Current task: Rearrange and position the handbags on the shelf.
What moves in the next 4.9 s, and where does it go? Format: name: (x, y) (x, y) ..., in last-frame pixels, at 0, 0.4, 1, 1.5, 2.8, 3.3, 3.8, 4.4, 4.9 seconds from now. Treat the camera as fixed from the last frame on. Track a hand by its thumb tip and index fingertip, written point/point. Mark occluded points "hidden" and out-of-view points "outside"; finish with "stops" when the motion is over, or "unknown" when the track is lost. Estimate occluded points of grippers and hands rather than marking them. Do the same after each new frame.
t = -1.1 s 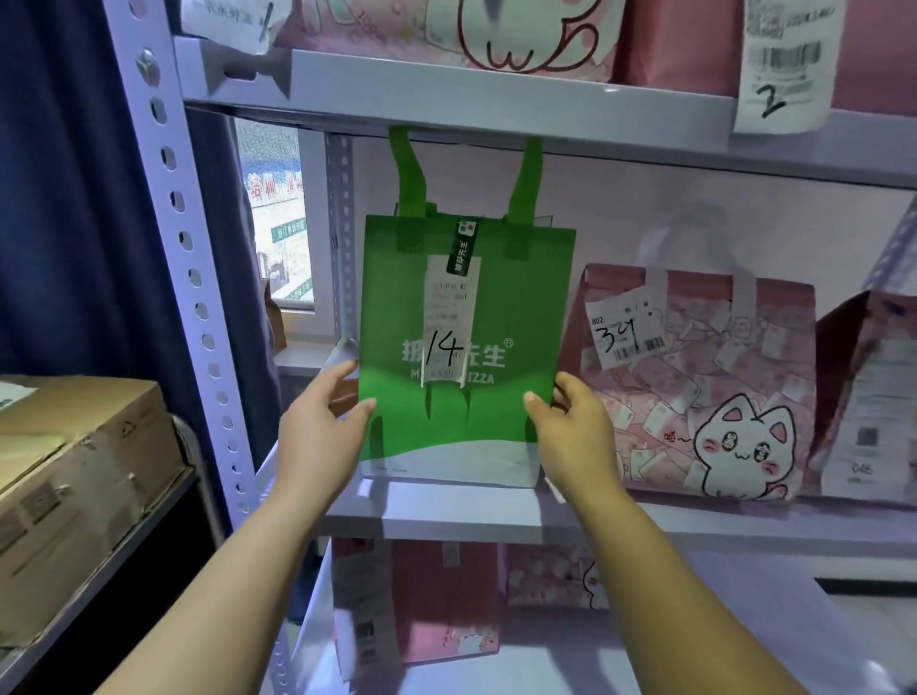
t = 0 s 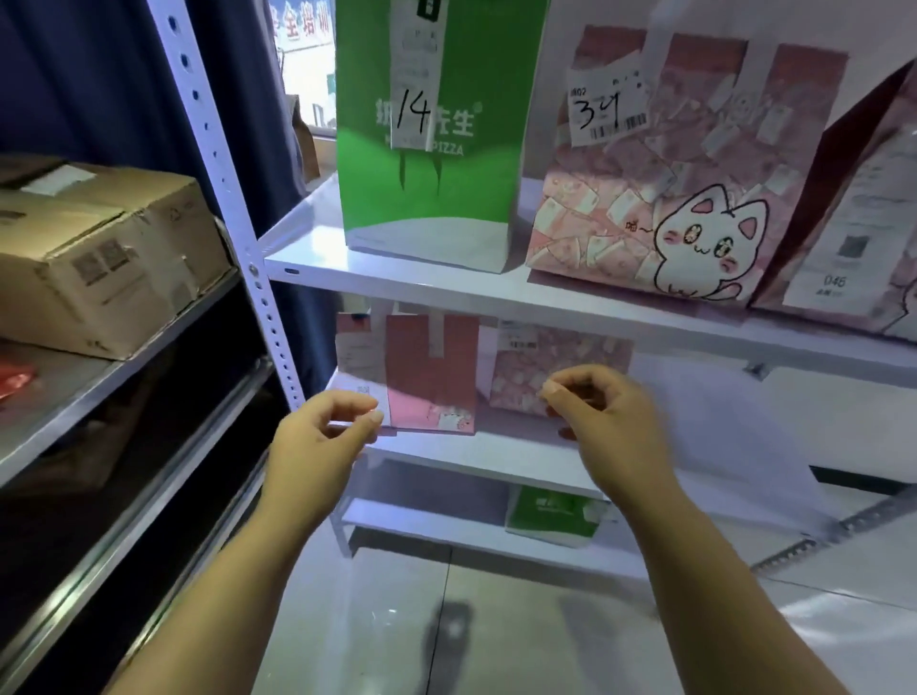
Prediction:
small pink patterned cat bag: (552, 364) (552, 364) (552, 364) (552, 364) (552, 364) (558, 365) (569, 369) (562, 377) (528, 387)
left hand: (376, 412)/(377, 408) (366, 465)/(371, 458) (425, 426)/(428, 427) (481, 445)/(483, 437) (469, 442)/(457, 424) (524, 413)/(481, 378) (530, 425)/(510, 402) (525, 457)/(502, 423) (554, 533)/(551, 526)
right hand: (546, 381)/(544, 386) (501, 441)/(500, 446) (510, 427)/(506, 430) (544, 449)/(543, 450) (516, 425)/(527, 417) (585, 423)/(631, 403) (596, 433)/(610, 422) (605, 459)/(631, 439) (613, 543)/(612, 541)

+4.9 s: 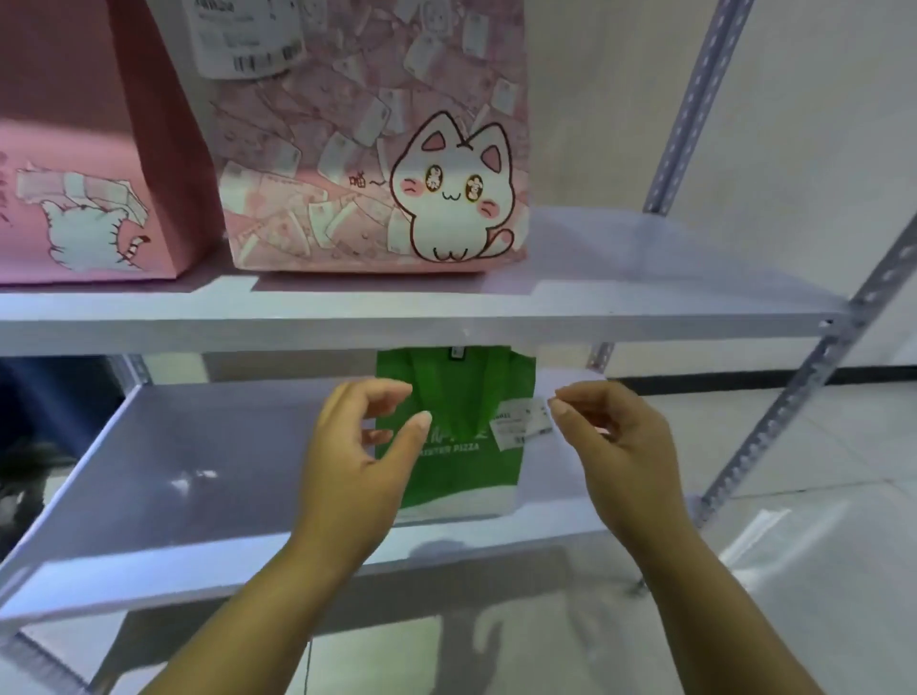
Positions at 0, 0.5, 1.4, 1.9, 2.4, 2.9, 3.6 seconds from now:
open green Mister Pizza bag: (456, 430) (456, 430) (543, 557) outside hidden outside (761, 8)
left hand: (427, 414)/(416, 397) (404, 477)/(384, 457) (432, 639)/(431, 667) outside unknown
right hand: (556, 405)/(552, 402) (528, 483)/(544, 461) (619, 632)/(612, 635) outside outside outside (780, 192)/(760, 200)

